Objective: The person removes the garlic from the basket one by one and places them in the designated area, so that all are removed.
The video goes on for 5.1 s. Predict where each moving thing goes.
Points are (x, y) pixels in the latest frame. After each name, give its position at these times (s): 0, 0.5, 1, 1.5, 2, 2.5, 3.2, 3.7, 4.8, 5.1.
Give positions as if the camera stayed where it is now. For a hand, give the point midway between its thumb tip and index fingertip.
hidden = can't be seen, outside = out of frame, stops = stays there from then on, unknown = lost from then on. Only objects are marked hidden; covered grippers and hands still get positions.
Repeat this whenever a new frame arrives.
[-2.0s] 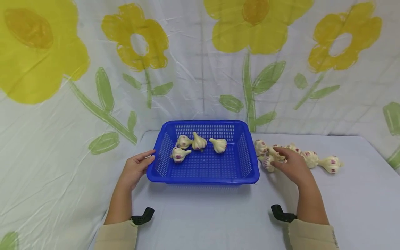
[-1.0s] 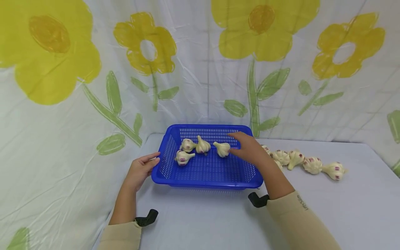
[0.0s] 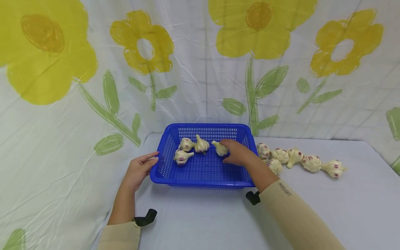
white garlic bulb: (221, 149) (218, 153) (220, 160) (223, 161) (223, 159) (221, 157) (220, 148) (221, 144) (222, 139) (228, 133)
right hand: (218, 152) (215, 154) (215, 160) (218, 162) (217, 160) (216, 158) (214, 148) (215, 143) (217, 139) (223, 133)

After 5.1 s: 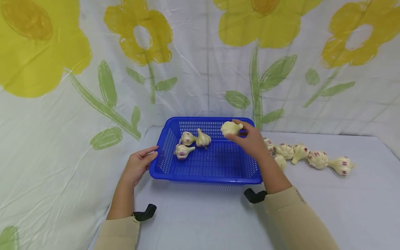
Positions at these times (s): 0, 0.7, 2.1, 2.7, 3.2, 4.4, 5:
white garlic bulb: (230, 128) (262, 132) (304, 164) (300, 169) stops
right hand: (225, 128) (259, 130) (298, 161) (295, 168) (295, 166) (297, 159) (300, 156)

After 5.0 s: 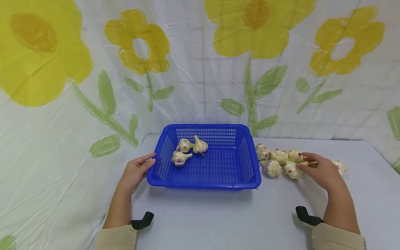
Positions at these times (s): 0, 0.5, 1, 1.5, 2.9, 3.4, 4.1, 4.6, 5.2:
right hand: (294, 160) (298, 156) (283, 144) (245, 134) (177, 140) (173, 149) (175, 156) (174, 162) (173, 166)

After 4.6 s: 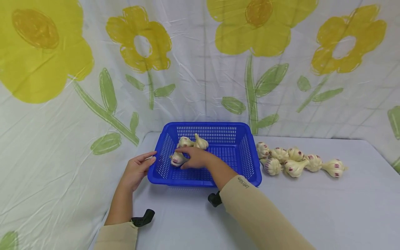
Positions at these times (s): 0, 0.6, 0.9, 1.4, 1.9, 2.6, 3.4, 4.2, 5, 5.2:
white garlic bulb: (177, 159) (177, 164) (179, 167) (174, 169) (174, 170) (181, 173) (180, 172) (179, 172) (178, 164) (177, 159)
right hand: (174, 160) (174, 164) (176, 167) (174, 168) (170, 170) (176, 175) (178, 174) (174, 174) (171, 165) (171, 158)

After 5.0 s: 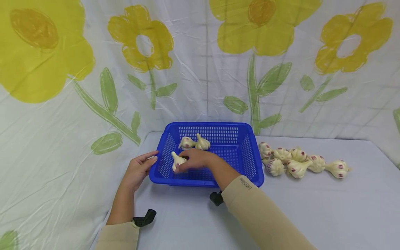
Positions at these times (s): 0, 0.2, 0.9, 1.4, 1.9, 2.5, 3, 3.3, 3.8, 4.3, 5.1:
white garlic bulb: (179, 164) (179, 159) (192, 144) (224, 141) (275, 141) (318, 152) (323, 165) (321, 171) (316, 174) (315, 175) (314, 177)
right hand: (173, 165) (172, 159) (185, 143) (221, 140) (272, 138) (313, 147) (320, 161) (317, 168) (312, 172) stops

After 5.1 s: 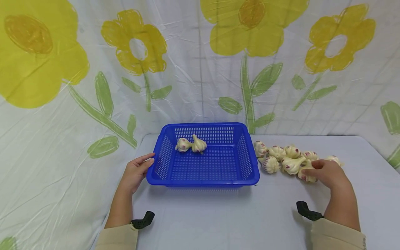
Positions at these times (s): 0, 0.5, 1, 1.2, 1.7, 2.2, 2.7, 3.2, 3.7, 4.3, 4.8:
white garlic bulb: (198, 145) (198, 145) (198, 145) (198, 145) (198, 145) (198, 145) (198, 145) (198, 145) (196, 148) (196, 149) (198, 154)
right hand: (304, 168) (307, 166) (308, 148) (292, 141) (241, 134) (206, 134) (188, 139) (190, 147) (189, 151) (190, 152) (193, 157)

